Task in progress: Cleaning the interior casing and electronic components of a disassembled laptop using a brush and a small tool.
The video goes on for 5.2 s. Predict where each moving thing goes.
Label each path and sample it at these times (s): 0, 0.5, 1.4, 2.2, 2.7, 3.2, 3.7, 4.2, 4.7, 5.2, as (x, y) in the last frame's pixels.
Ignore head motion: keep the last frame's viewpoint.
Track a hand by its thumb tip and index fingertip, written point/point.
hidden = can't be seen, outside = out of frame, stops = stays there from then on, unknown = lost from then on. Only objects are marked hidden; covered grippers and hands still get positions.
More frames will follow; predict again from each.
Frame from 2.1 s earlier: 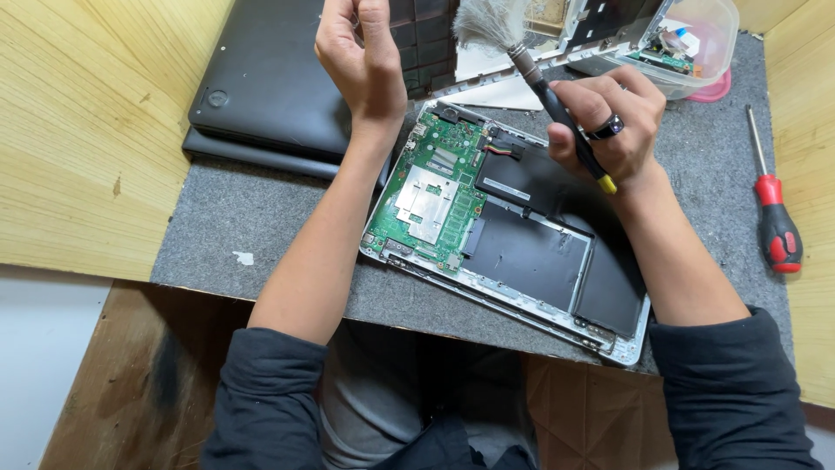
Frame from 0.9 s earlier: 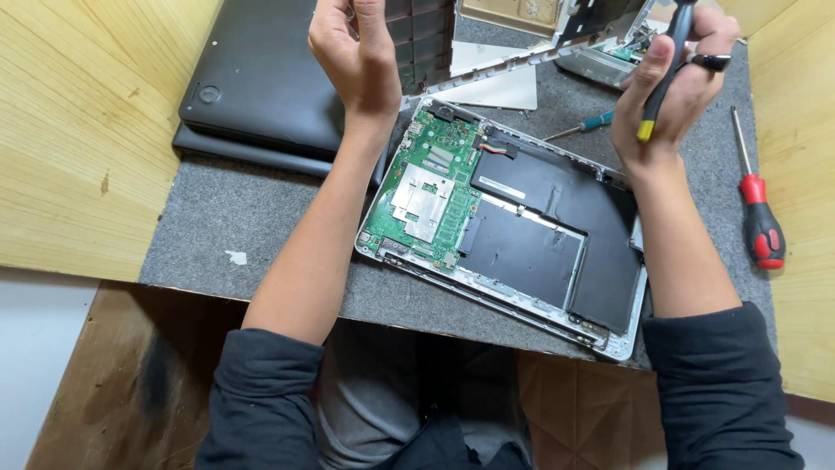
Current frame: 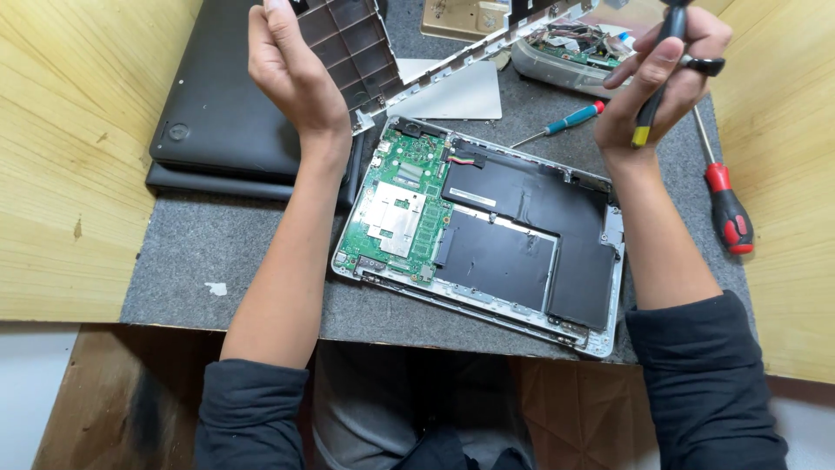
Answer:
laptop bottom cover with ribbed interior: (372, 26) (379, 12) (379, 41) (365, 9) (386, 21) (475, 17) (478, 28) (498, 16) (501, 17) (495, 24)
paintbrush with black and yellow handle: (665, 52) (592, 47) (608, 56) (469, 129) (474, 126) (582, 74) (550, 77) (478, 110) stops
left hand: (268, 14)/(308, 26) (283, 2)/(311, 43) (287, 12)/(323, 24) (264, 4)/(307, 33) (314, 11)/(339, 37) (341, 16)/(352, 51) (333, 35)/(359, 32) (344, 2)/(363, 21) (345, 12)/(360, 23) (339, 22)/(355, 25)
right hand: (681, 56)/(667, 19) (609, 45)/(592, 48) (607, 43)/(599, 46) (485, 155)/(482, 131) (480, 155)/(485, 125) (571, 125)/(590, 72) (540, 122)/(562, 85) (474, 140)/(469, 132) (487, 142)/(471, 129) (483, 139)/(467, 132)

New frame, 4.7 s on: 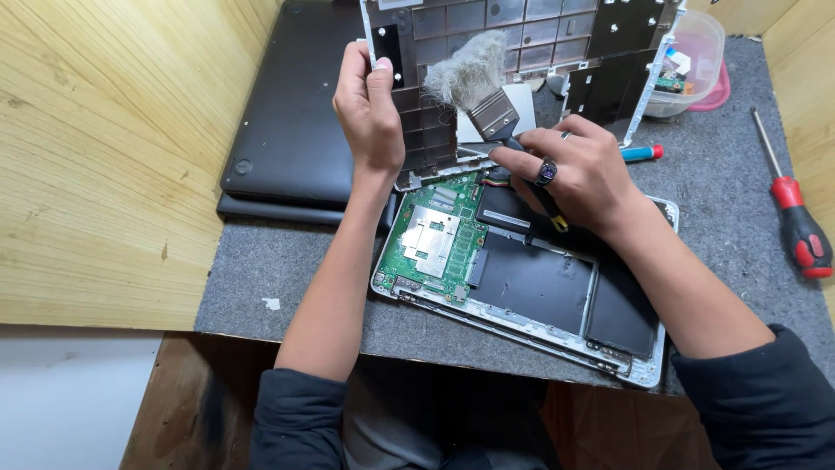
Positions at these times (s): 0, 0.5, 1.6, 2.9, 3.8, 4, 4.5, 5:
laptop bottom cover with ribbed interior: (519, 55) (514, 62) (514, 57) (505, 65) (497, 62) (496, 57) (491, 65) (491, 63)
paintbrush with black and yellow handle: (504, 134) (502, 137) (505, 136) (566, 89) (681, 54) (639, 66) (538, 117) (631, 68)
left hand: (382, 65)/(394, 72) (377, 73)/(390, 74) (379, 92)/(394, 78) (386, 61)/(398, 77) (378, 55)/(392, 72) (375, 55)/(389, 74) (376, 58)/(392, 73) (377, 65)/(396, 71)
right hand: (516, 165)/(498, 154) (511, 162)/(495, 157) (515, 162)/(505, 162) (548, 117)/(548, 104) (696, 63)/(673, 64) (615, 84)/(613, 83) (539, 141)/(530, 142) (633, 72)/(607, 80)

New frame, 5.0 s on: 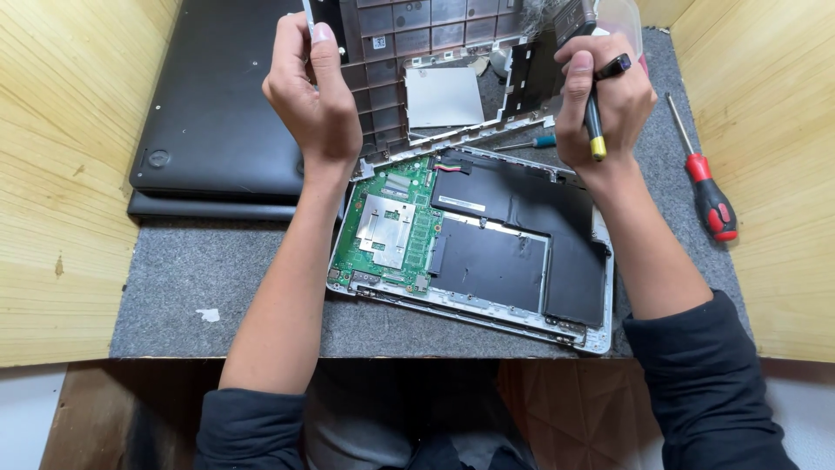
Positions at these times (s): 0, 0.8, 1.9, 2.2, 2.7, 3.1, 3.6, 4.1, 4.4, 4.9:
laptop bottom cover with ribbed interior: (446, 37) (447, 43) (445, 55) (445, 55) (442, 48) (448, 46) (400, 69) (405, 64) (429, 54) (449, 49)
paintbrush with black and yellow handle: (582, 50) (539, 88) (532, 150) (614, 87) (535, 121) (575, 87) (570, 117) (630, 80) (509, 100) (463, 172)
left hand: (317, 32)/(339, 40) (308, 41)/(333, 62) (317, 38)/(336, 58) (320, 40)/(336, 66) (315, 34)/(333, 51) (325, 33)/(347, 41) (314, 39)/(338, 76) (329, 44)/(345, 57) (341, 39)/(351, 38) (305, 43)/(344, 59)
right hand: (585, 53)/(558, 61) (520, 100)/(518, 88) (538, 155)/(528, 177) (617, 69)/(597, 97) (525, 97)/(521, 147) (613, 55)/(562, 72) (614, 110)/(570, 103) (643, 55)/(636, 43) (507, 116)/(521, 90) (466, 184)/(462, 169)

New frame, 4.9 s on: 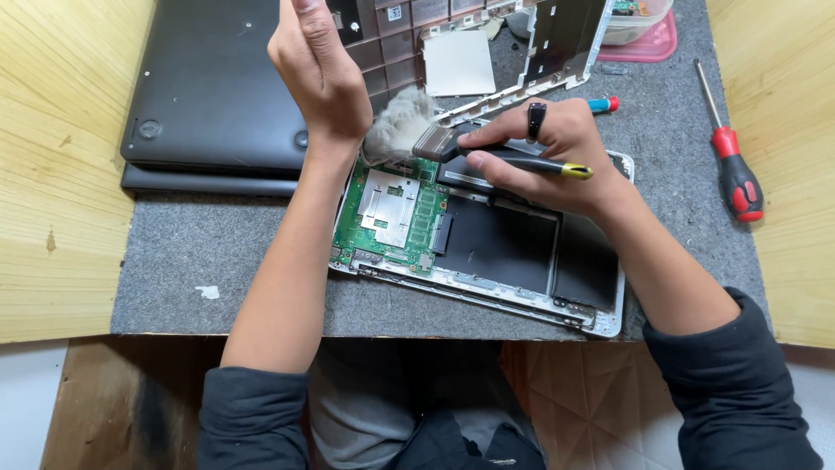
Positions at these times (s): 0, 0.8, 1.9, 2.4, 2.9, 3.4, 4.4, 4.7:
laptop bottom cover with ribbed interior: (457, 13) (441, 21) (463, 6) (466, 1) (457, 10) (455, 13) (453, 16) (437, 20)
paintbrush with black and yellow handle: (470, 149) (598, 46) outside (578, 16) (619, 9) (607, 26) (648, 23) (639, 26)
left hand: (300, 7)/(343, 25) (308, 8)/(338, 42) outside/(338, 24) outside/(337, 20) outside/(331, 20) outside/(337, 26) (325, 2)/outside outside
right hand: (473, 161)/(469, 146) (561, 43)/(586, 24) (676, 17)/outside (558, 75)/(566, 27) (599, 38)/(601, 14) (585, 52)/(587, 35) (600, 34)/(597, 16) (592, 37)/(598, 10)

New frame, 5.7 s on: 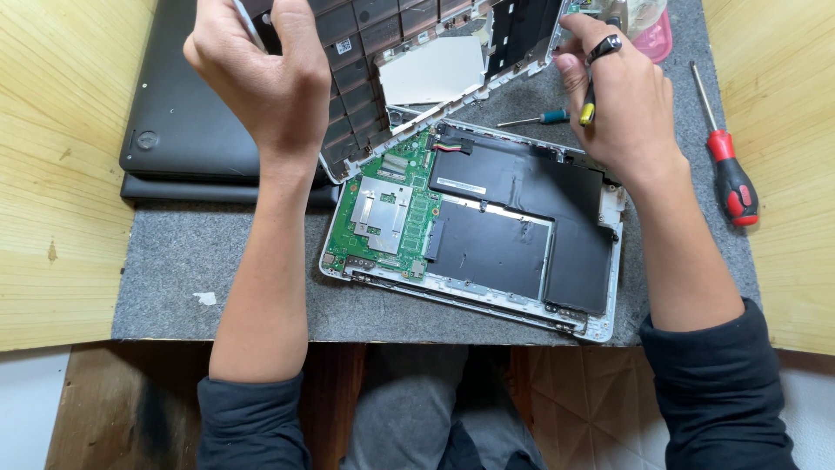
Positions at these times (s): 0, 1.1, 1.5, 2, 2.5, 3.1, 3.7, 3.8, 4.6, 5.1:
laptop bottom cover with ribbed interior: (420, 29) (435, 27) (435, 30) (441, 39) (430, 43) (438, 37) stops
paintbrush with black and yellow handle: (605, 42) (595, 41) (594, 42) (592, 42) (592, 43) (588, 45) stops
left hand: outside/(274, 33) (324, 4)/(316, 7) (312, 9)/(317, 18) (327, 31)/(325, 47) (320, 22)/(318, 45) (337, 43)/(324, 16) (336, 32)/(324, 18) (335, 18)/(328, 12) (348, 3)/outside (347, 3)/(277, 4)
right hand: (565, 55)/(570, 20) (549, 76)/(551, 41) (547, 79)/(551, 43) (545, 83)/(549, 43) (543, 84)/(548, 44) (539, 90)/(546, 46) stops

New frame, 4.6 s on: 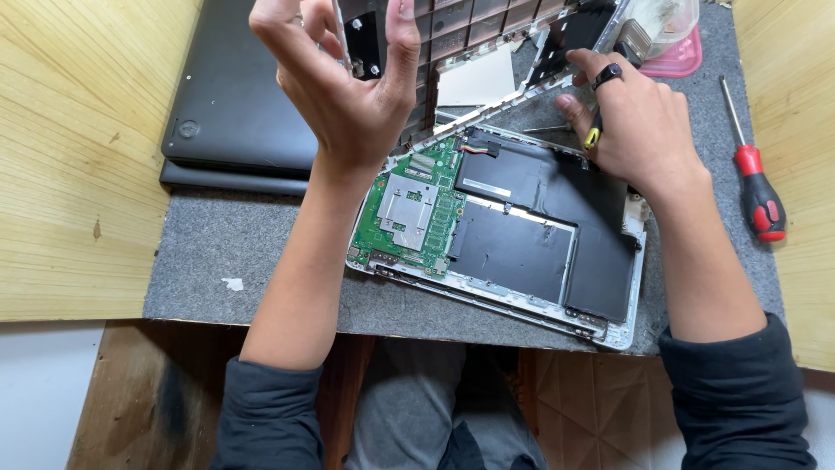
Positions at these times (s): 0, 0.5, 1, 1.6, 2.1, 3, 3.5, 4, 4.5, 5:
laptop bottom cover with ribbed interior: (476, 37) (476, 35) (475, 32) (474, 31) (476, 30) (478, 30) (466, 22) (468, 15) (449, 8) outside
paintbrush with black and yellow handle: (622, 55) (622, 54) (623, 53) (622, 52) (623, 52) (622, 53) (689, 40) (725, 32) (565, 61) (603, 47)
left hand: (396, 0)/outside outside (383, 12)/(370, 14) (396, 21)/(388, 18) (392, 11)/(390, 13) (375, 32)/(365, 35) (335, 2)/outside outside outside outside
right hand: (569, 99)/(578, 54) (567, 100)/(578, 55) (567, 101)/(580, 55) (566, 102)/(579, 56) (566, 104)/(580, 57) (565, 106)/(579, 61) (716, 42)/(686, 19) (718, 8)/outside (566, 108)/(576, 71) (583, 100)/(626, 54)

